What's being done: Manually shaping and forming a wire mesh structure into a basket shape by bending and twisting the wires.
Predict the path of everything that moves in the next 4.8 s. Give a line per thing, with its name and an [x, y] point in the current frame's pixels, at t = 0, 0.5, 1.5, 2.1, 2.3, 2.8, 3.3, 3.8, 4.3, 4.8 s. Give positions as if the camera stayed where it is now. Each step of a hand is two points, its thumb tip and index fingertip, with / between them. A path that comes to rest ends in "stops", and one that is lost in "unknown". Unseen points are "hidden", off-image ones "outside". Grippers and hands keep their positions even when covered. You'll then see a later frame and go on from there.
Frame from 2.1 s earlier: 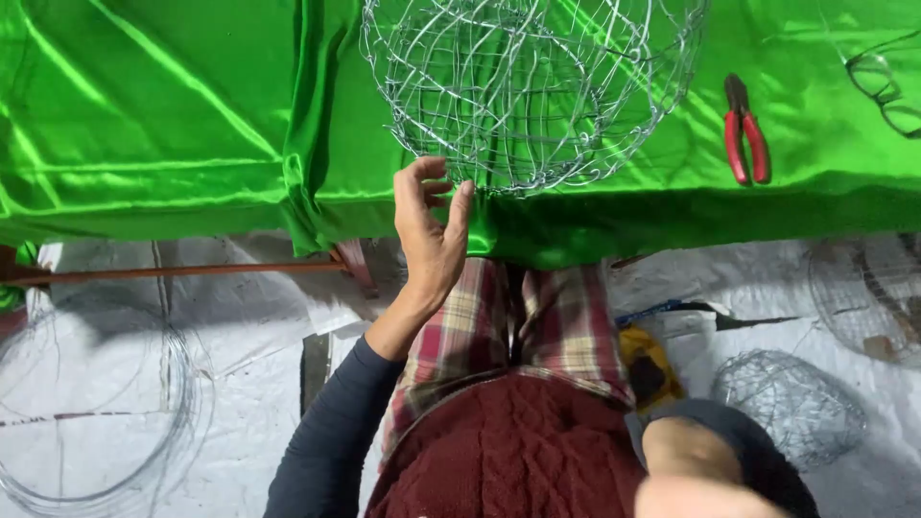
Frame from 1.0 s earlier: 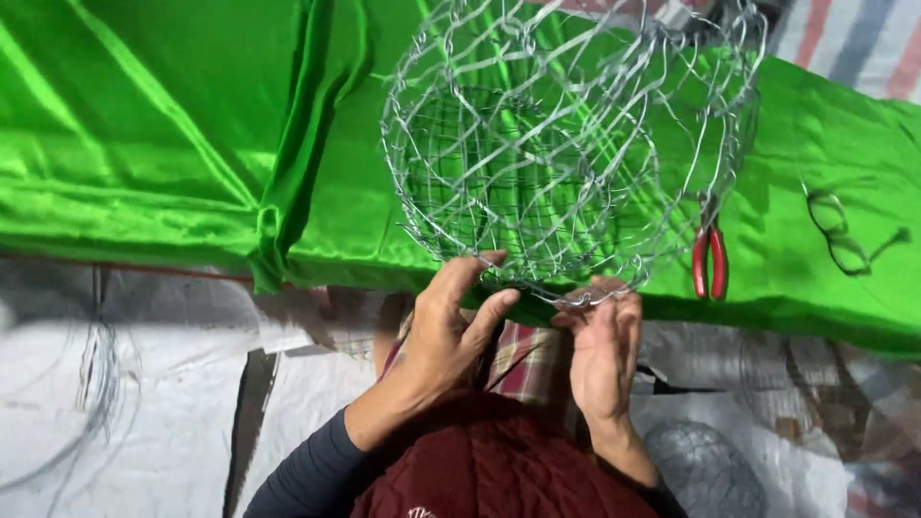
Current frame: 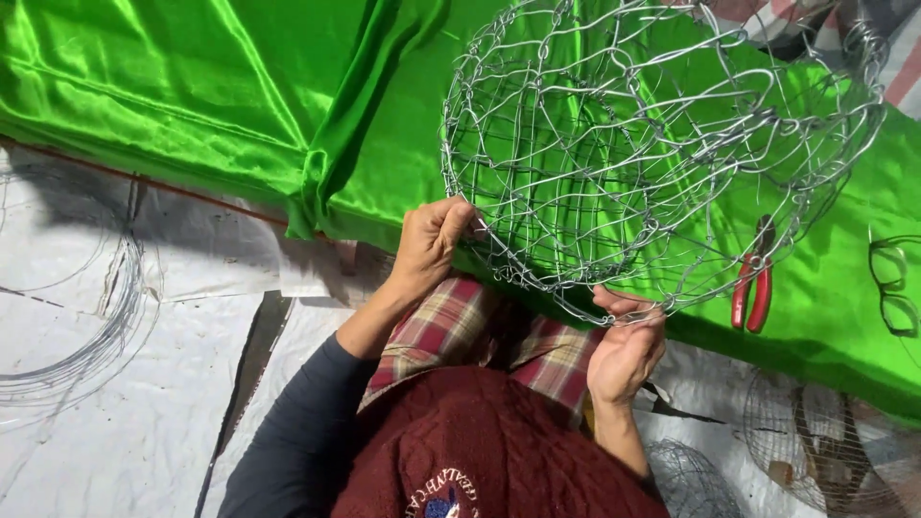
large silver wire mesh basket: [651, 155] [645, 150] [637, 136] [674, 118] [663, 125] [710, 137] [716, 155] [716, 133] [771, 116] [670, 158]
green satin cloth: [662, 180] [662, 180] [662, 180] [662, 180] [662, 180] [697, 202] [690, 207] [684, 200] [722, 192] [722, 192]
left hand: [472, 200]/[479, 232] [467, 201]/[477, 233] [421, 68]/[435, 32] [532, 173]/[534, 118] [453, 146]/[439, 105] [395, 80]/[372, 74] [284, 7]/outside outside outside [534, 14]/outside
right hand: [661, 316]/[613, 312] [660, 317]/[611, 310] [722, 291]/[719, 250] [797, 212]/[801, 163] [781, 233]/[775, 207] [673, 146]/[813, 61] [843, 165]/[852, 176] [788, 180]/[817, 165] [847, 159]/outside [771, 271]/[809, 235]

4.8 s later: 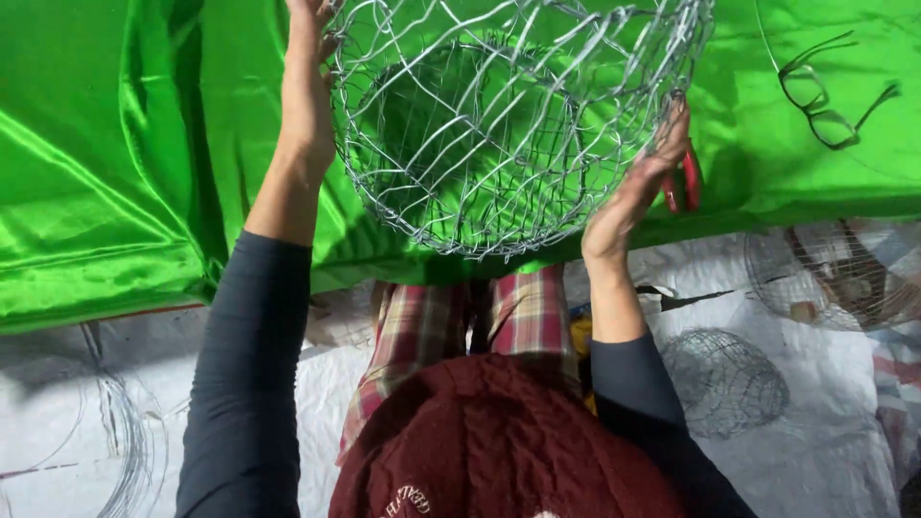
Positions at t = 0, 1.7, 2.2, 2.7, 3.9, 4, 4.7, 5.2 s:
large silver wire mesh basket: [511, 101] [521, 93] [485, 96] [462, 108] [413, 125] [404, 120] [368, 159] [391, 114]
right hand: [655, 169]/[682, 115] [510, 221]/[557, 171] [692, 40]/outside outside outside/[486, 13] outside [407, 57]/[432, 18] [354, 105]/[415, 48]

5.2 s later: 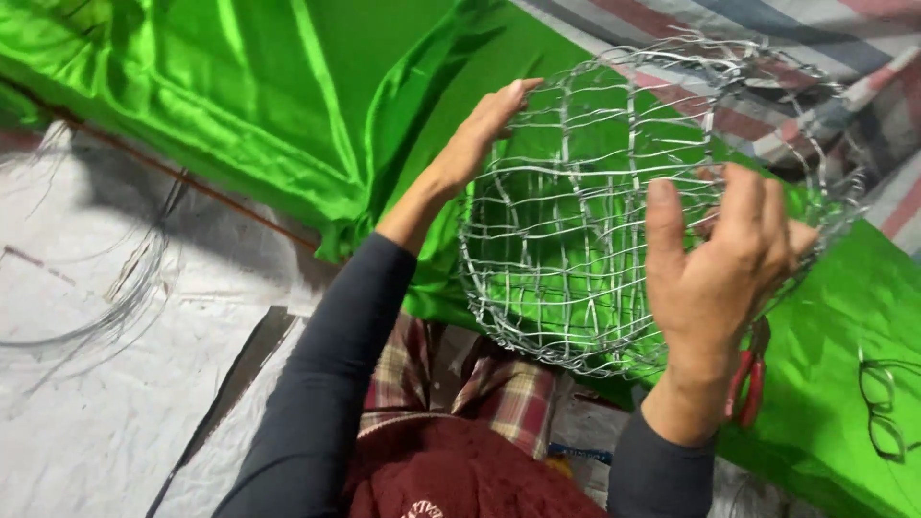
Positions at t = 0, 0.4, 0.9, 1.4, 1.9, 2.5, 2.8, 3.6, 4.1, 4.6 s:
large silver wire mesh basket: [648, 204] [682, 214] [663, 231] [667, 204] [669, 191] [639, 203] [654, 203] [658, 199] stops
left hand: [511, 95]/[540, 80] [568, 38]/[589, 20] [787, 165]/[693, 127] [594, 29]/[604, 12] [499, 75]/[525, 78] [466, 185]/[457, 162] [483, 185]/[478, 173] [491, 142]/[493, 179] [498, 141]/[488, 145] [519, 207]/[491, 180]
right hand: [657, 187]/[701, 175] outside [818, 162]/[780, 92] [845, 282]/[816, 234] [832, 262]/[803, 212] [699, 331]/[707, 309] [656, 357]/[676, 342] [706, 338]/[653, 342] [709, 331]/[651, 338] [717, 335]/[656, 333]

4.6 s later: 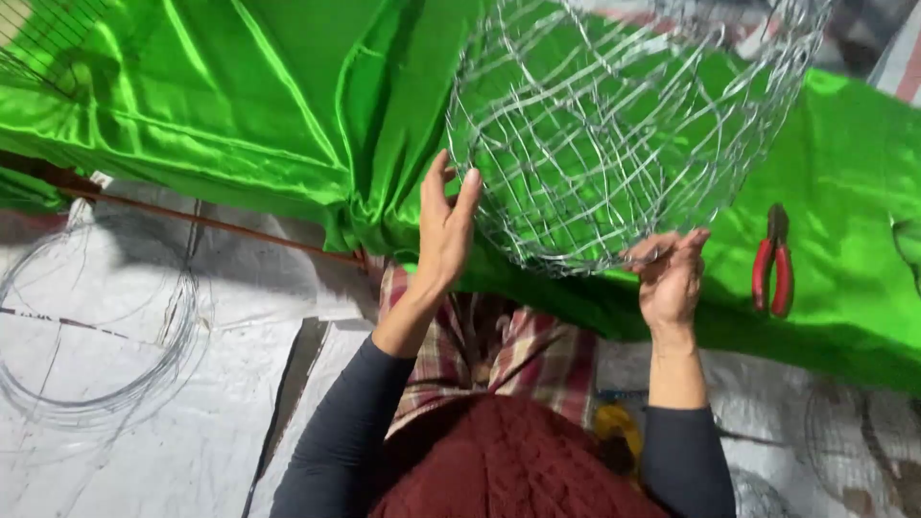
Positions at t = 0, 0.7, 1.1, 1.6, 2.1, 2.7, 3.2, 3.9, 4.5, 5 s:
large silver wire mesh basket: [619, 115] [617, 109] [612, 115] [616, 96] [620, 126] [610, 128] [618, 131] [614, 121] [632, 128] [622, 117]
left hand: [471, 166]/[444, 148] [445, 153]/[461, 165] [455, 180]/[466, 185] [462, 187]/[444, 177] [543, 259]/[532, 231] [551, 244]/[510, 216] [529, 256]/[525, 210] [531, 265]/[539, 240] [531, 245]/[536, 243] [476, 232]/[487, 223]
right hand: [713, 236]/[652, 252] [728, 220]/[674, 228] [717, 225]/[679, 245] [699, 247]/[705, 244] [599, 254]/[593, 252] [594, 251]/[584, 268] [593, 256]/[592, 243] [543, 262]/[560, 233] [533, 247]/[548, 252] [623, 254]/[631, 251]

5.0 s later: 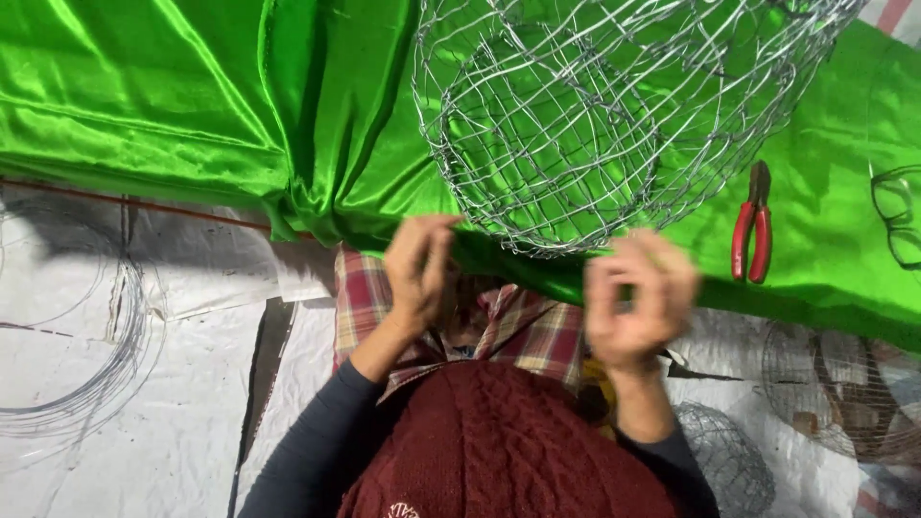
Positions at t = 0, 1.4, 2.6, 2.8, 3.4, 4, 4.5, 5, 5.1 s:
large silver wire mesh basket: [607, 94] [561, 106] [611, 96] [620, 90] [625, 70] [600, 81] [596, 90] [620, 74] [625, 73]
left hand: [447, 223]/[459, 213] [383, 114]/[399, 74] [522, 245]/[507, 202] [508, 231]/[505, 204] [434, 139]/[403, 91] [418, 8]/outside [505, 179]/[460, 119] [516, 169]/[476, 141] [517, 171]/[481, 148]
right hand: [606, 246]/[614, 244] [673, 201]/[674, 153] [532, 270]/[567, 235] [530, 267]/[566, 232] [669, 229]/[732, 204] [668, 198]/[723, 156] [532, 257]/[569, 222] [509, 253]/[531, 220] [506, 252]/[530, 218]

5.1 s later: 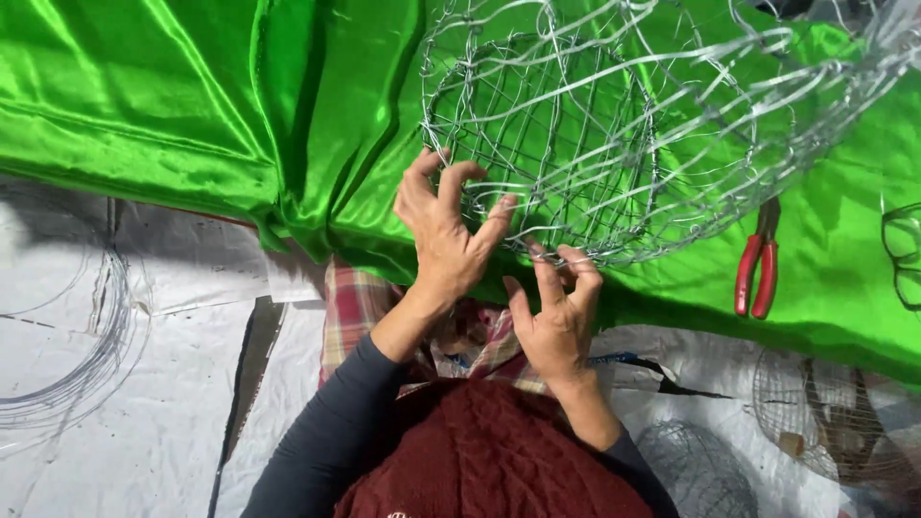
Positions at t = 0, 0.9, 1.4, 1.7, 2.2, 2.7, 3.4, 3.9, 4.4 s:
large silver wire mesh basket: [633, 108] [622, 106] [629, 102] [624, 99] [630, 83] [636, 102] [624, 130] [617, 131] [613, 159]
left hand: [518, 201]/[482, 175] [533, 256]/[542, 217] [550, 267]/[540, 225] [548, 276]/[537, 224] [435, 96]/[423, 58] [436, 34]/[449, 1] [534, 282]/[539, 250] [527, 299]/[531, 266] [591, 321]/[630, 271]
right hand: [503, 278]/[529, 247] [531, 282]/[561, 234] [566, 286]/[563, 232] [560, 286]/[560, 235] [739, 195]/[727, 152] [652, 259]/[695, 208] [554, 289]/[566, 263] [608, 303]/[646, 284] [617, 287]/[642, 254]

